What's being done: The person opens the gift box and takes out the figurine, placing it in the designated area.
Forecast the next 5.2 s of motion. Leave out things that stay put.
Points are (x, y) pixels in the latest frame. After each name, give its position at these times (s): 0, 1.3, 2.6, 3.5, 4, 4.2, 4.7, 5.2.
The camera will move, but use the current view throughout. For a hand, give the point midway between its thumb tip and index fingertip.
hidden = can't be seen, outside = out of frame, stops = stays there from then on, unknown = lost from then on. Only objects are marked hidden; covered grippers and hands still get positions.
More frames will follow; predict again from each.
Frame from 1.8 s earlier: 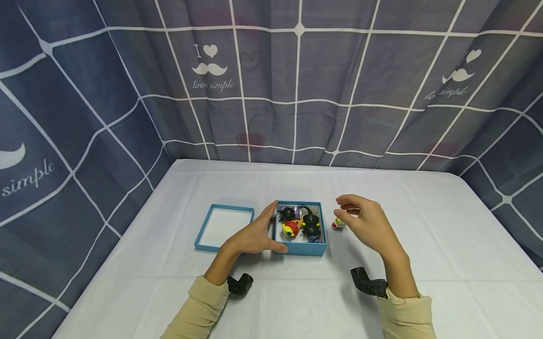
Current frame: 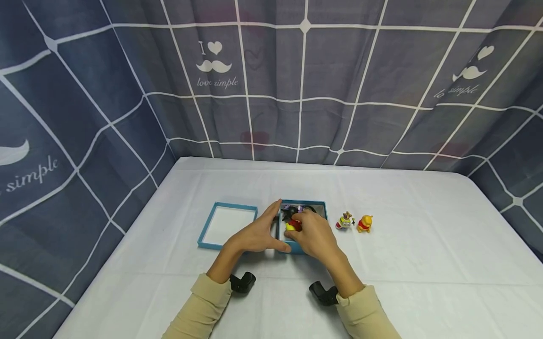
yellow-green alien figurine in red outfit: (294, 226) (293, 223) (293, 224) (293, 222) (293, 221) (293, 220) (293, 220) (297, 214)
right hand: (286, 229) (287, 219) (289, 224) (289, 221) (291, 219) (290, 220) (291, 219) (294, 213)

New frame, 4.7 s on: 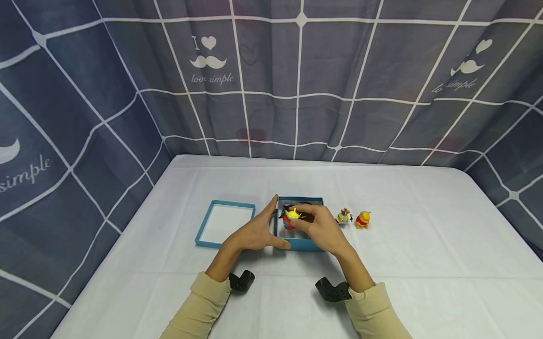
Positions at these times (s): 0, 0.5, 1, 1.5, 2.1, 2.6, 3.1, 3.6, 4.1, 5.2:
yellow-green alien figurine in red outfit: (291, 218) (294, 211) (312, 207) (338, 205) (367, 206) (389, 217) (389, 223) (384, 224) stops
right hand: (288, 217) (291, 211) (311, 208) (336, 205) (367, 203) (387, 213) (387, 218) (381, 220) (382, 218) (383, 215)

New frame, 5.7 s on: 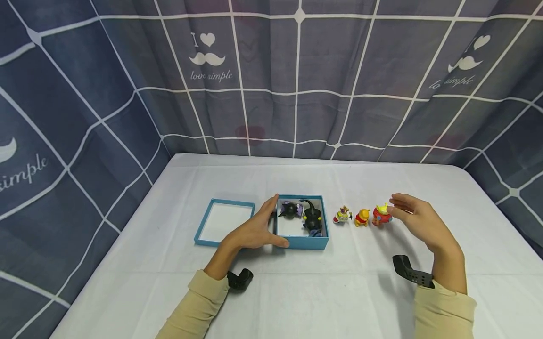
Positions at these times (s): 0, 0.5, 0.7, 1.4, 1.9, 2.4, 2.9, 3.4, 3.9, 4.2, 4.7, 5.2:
black and purple pointy-eared figurine: (289, 211) (289, 211) (289, 211) (289, 211) (290, 211) (290, 214) (291, 217) (291, 221) stops
right hand: (390, 202) (379, 192) (354, 195) (286, 217) (282, 212) (283, 215) (286, 215) (286, 218) (285, 221) (285, 221) (285, 221) (286, 225)

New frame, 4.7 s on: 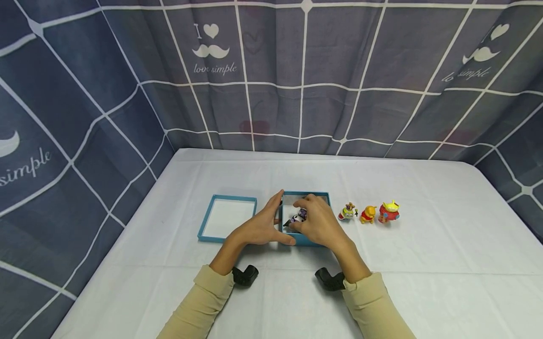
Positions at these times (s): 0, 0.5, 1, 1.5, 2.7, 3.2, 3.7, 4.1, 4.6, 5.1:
black and purple pointy-eared figurine: (298, 218) (297, 220) (297, 221) (297, 220) (298, 211) (299, 207) (297, 207) (298, 207) (298, 205) (309, 209)
right hand: (290, 218) (291, 222) (291, 226) (291, 223) (289, 212) (292, 209) (294, 209) (296, 206) (296, 205) (307, 209)

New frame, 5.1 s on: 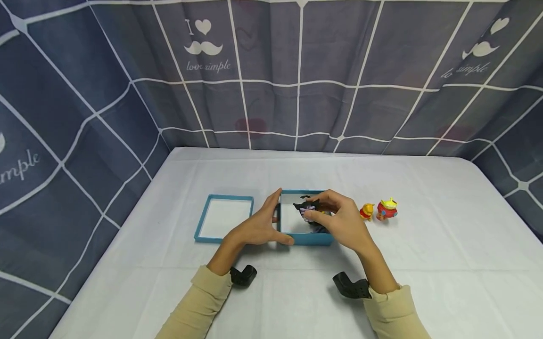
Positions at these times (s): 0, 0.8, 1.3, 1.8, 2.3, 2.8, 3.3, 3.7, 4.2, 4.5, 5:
black and purple pointy-eared figurine: (307, 210) (338, 217) (351, 218) (349, 224) (348, 225) (348, 226) (349, 228) stops
right hand: (305, 210) (342, 214) (356, 220) (354, 227) (352, 226) (349, 226) (352, 228) (352, 228) (351, 228) (352, 224) (353, 211)

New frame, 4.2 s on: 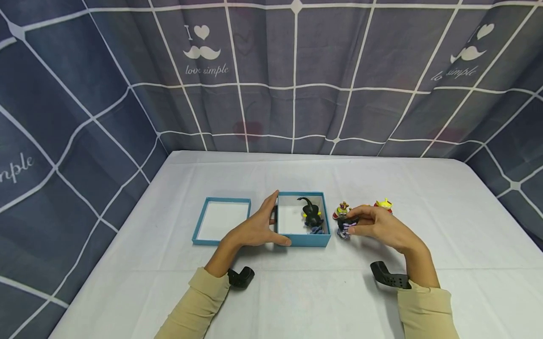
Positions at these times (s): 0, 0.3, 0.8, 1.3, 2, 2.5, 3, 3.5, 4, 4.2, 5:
figurine with black witch hat: (312, 216) (312, 216) (312, 216) (311, 214) (302, 214) (300, 215) stops
right hand: (347, 227) (348, 224) (348, 210) (298, 206) (295, 207) (294, 210) (291, 209) (290, 216) stops

